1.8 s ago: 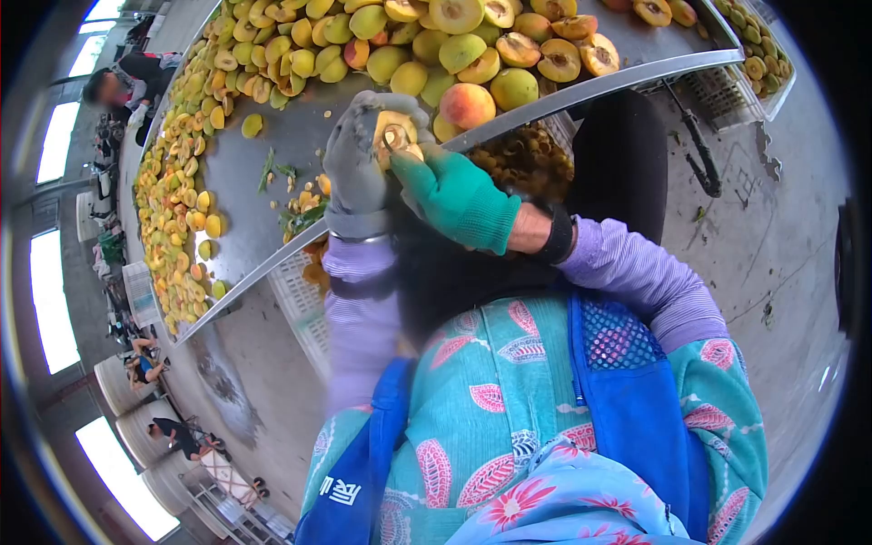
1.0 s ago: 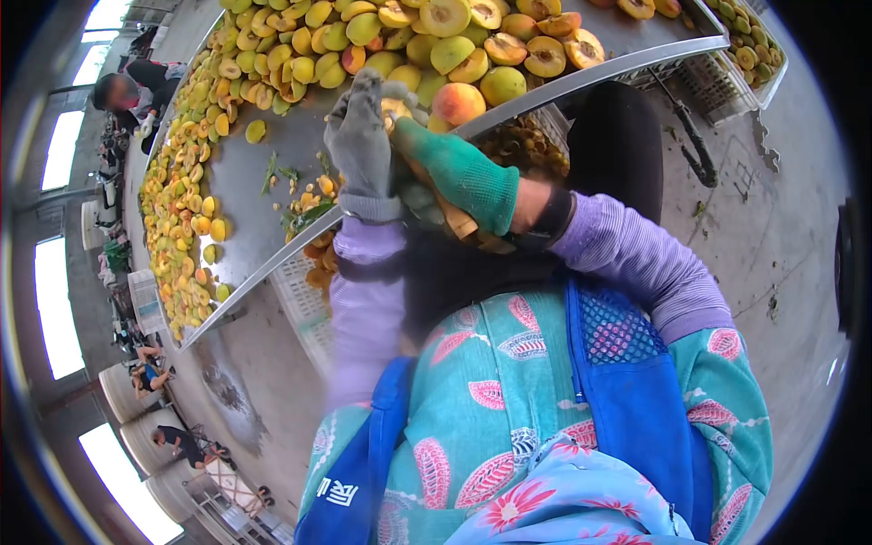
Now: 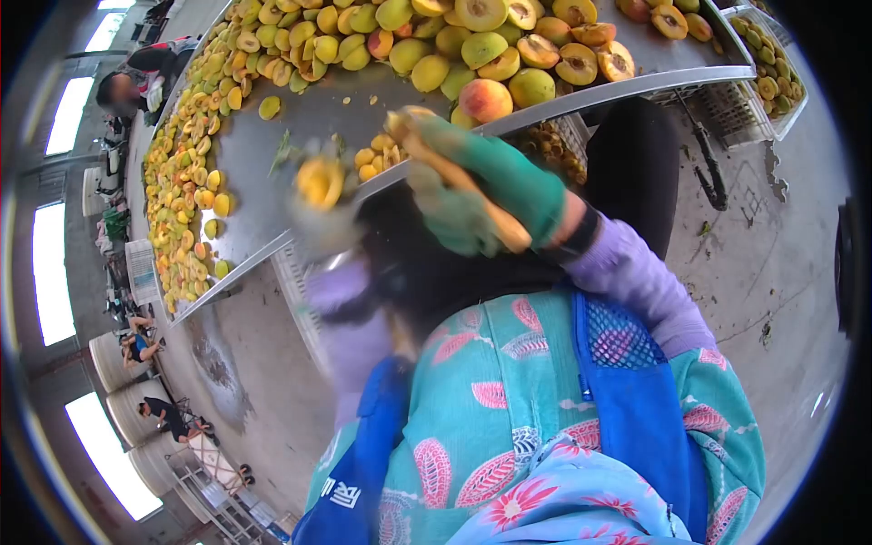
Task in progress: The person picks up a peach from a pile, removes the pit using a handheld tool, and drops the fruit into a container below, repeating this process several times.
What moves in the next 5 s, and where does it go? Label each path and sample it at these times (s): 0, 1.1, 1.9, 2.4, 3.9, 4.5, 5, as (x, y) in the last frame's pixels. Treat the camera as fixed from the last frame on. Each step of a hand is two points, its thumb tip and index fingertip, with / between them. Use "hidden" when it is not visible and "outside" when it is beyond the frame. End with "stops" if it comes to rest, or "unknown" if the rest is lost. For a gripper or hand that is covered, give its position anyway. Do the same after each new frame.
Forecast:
wooden-handled pitting tool: (461, 181) (440, 117) (472, 188) (508, 157) (454, 188) (460, 158) (465, 181)
yellow-green peach half: (429, 72) (425, 98) (318, 215) hidden hidden hidden hidden
yellow-green peach half: (409, 56) (409, 56) (409, 56) (416, 57) (439, 114) (451, 89) (438, 116)
left hand: (336, 153)/(343, 143) (397, 73)/(417, 74) (305, 203)/(328, 194) (417, 68)/(392, 46) (438, 80)/(453, 89) (452, 61)/(455, 64) (444, 79)/(452, 94)
right hand: (428, 136)/(429, 185) (429, 121)/(452, 133) (444, 141)/(446, 189) (491, 89)/(479, 118) (435, 113)/(423, 150) (439, 96)/(426, 131) (437, 112)/(431, 155)

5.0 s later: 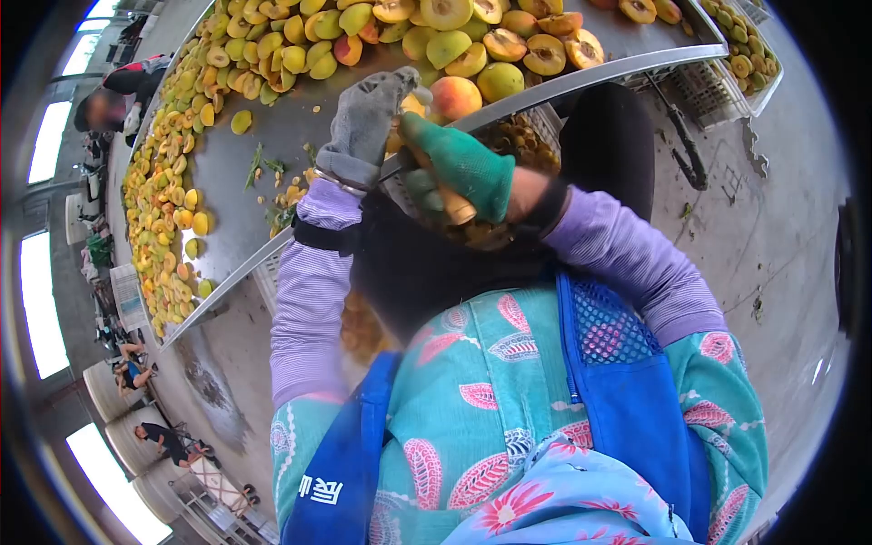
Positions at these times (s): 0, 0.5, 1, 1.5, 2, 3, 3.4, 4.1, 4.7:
wooden-handled pitting tool: (436, 180) (443, 183) (420, 168) (409, 165) (413, 184) (394, 181) (399, 197) (489, 137) (460, 101)
yellow-green peach half: (406, 117) (407, 105) (390, 92) (396, 85) (367, 112) (338, 129) (338, 151) hidden hidden
large pale yellow peach half: (446, 10) (446, 10) (446, 10) (446, 10) (446, 10) (446, 10) (446, 10) (446, 10) (388, 83)
left hand: (410, 79)/(419, 94) (392, 85)/(398, 75) (376, 65)/(400, 73) (376, 56)/(402, 68) (362, 62)/(398, 82) (307, 107)/(354, 96) (305, 134)/(341, 115) (410, 55)/(401, 46) (400, 90)/(390, 46)
right hand: (403, 112)/(400, 156) (407, 113)/(395, 146) (373, 111)/(376, 151) (374, 103)/(373, 146) (364, 116)/(370, 162) (349, 137)/(360, 184) (368, 138)/(373, 197) (458, 87)/(458, 109) (409, 72)/(419, 91)

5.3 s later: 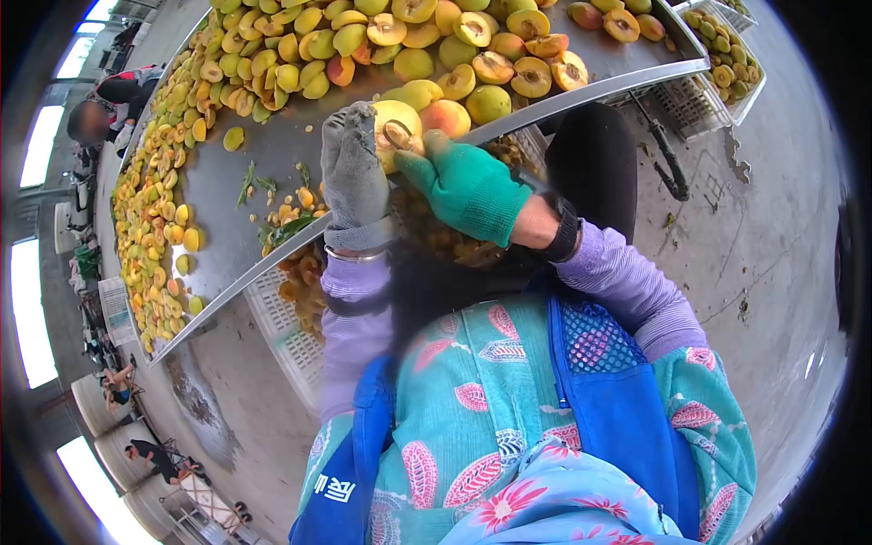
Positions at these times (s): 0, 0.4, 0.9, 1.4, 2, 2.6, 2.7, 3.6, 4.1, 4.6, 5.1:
wooden-handled pitting tool: (416, 150) (433, 221) (432, 204) (462, 228) (434, 135) (423, 120) (418, 133) (429, 144) (433, 168) (435, 214) (445, 211)
yellow-green peach half: (424, 93) (424, 93) (424, 93) (424, 93) (405, 126) (400, 151) (397, 154) (402, 148) (415, 153) (415, 137) (416, 130)
left hand: (359, 117)/(368, 110) (370, 112)/(370, 111) (372, 93)/(411, 94) (391, 119)/(362, 93) (401, 121)/(391, 94) (356, 113)/(404, 96) (357, 117)/(403, 103) (354, 112)/(413, 114) (383, 109)/(418, 127) (386, 98)/(410, 109) (409, 97)/(419, 110)
right hand: (403, 166)/(426, 161) (396, 163)/(396, 189) (403, 138)/(403, 189) (421, 184)/(426, 215) (421, 142)/(441, 148) (406, 144)/(424, 116) (403, 157)/(413, 122) (422, 160)/(450, 156) (415, 177)/(434, 180) (401, 164)/(412, 193) (410, 144)/(406, 190)

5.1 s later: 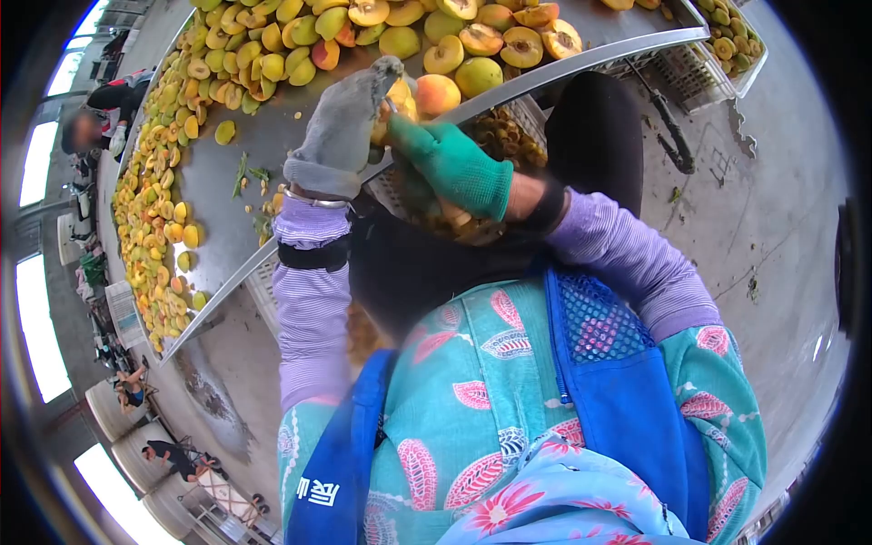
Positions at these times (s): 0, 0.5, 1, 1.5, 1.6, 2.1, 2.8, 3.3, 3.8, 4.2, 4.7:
wooden-handled pitting tool: (433, 188) (422, 166) (441, 168) (443, 175) (425, 160) (444, 200) (393, 121) (393, 141) (415, 197) (396, 189) (460, 211)
yellow-green peach half: (396, 105) (405, 87) (399, 102) (421, 97) (408, 86) hidden hidden hidden hidden hidden hidden
green peach half: (390, 80) (390, 80) (390, 80) (390, 80) (390, 80) (390, 80) (356, 114) (377, 118) (396, 106) (358, 126) hidden
left hand: (388, 73)/(402, 86) (393, 61)/(401, 45) (401, 89)/(421, 79) (418, 66)/(444, 88) (377, 64)/(416, 74) (345, 115)/(332, 97) (321, 90)/(360, 78) (342, 87)/(374, 85) (376, 68)/(407, 82) (325, 96)/(370, 94) (436, 96)/(431, 66)
right hand: (391, 121)/(391, 168) (389, 103)/(381, 141) (403, 102)/(413, 153) (401, 108)/(400, 149) (397, 92)/(386, 137) (407, 160)/(410, 186) (384, 130)/(412, 135) (372, 149)/(390, 151) (379, 129)/(375, 159) (352, 140)/(358, 184) (425, 185)/(442, 217)

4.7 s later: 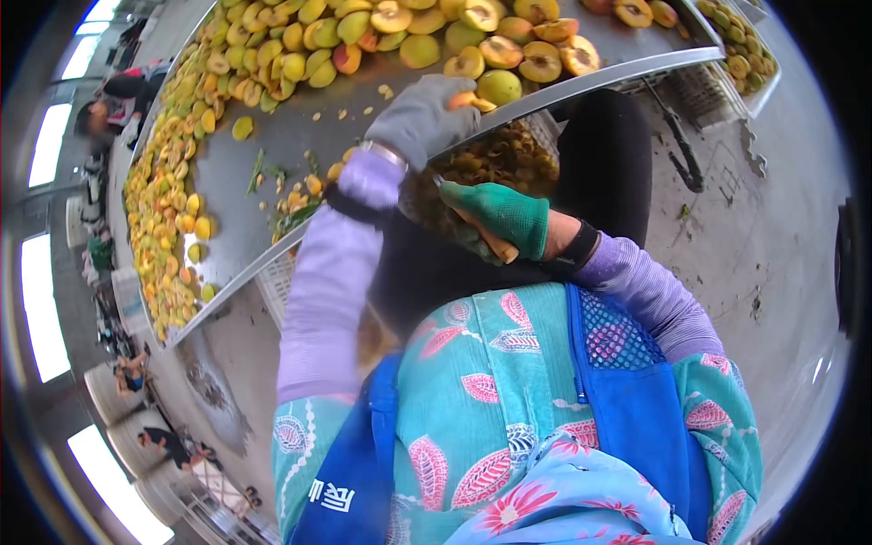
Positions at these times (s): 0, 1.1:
wooden-handled pitting tool: (474, 222) (438, 191)
red-blushed peach half: (461, 101) (420, 104)
left hand: (456, 108)/(451, 77) (404, 77)/(415, 78)
right hand: (441, 195)/(457, 227) (405, 126)/(397, 163)

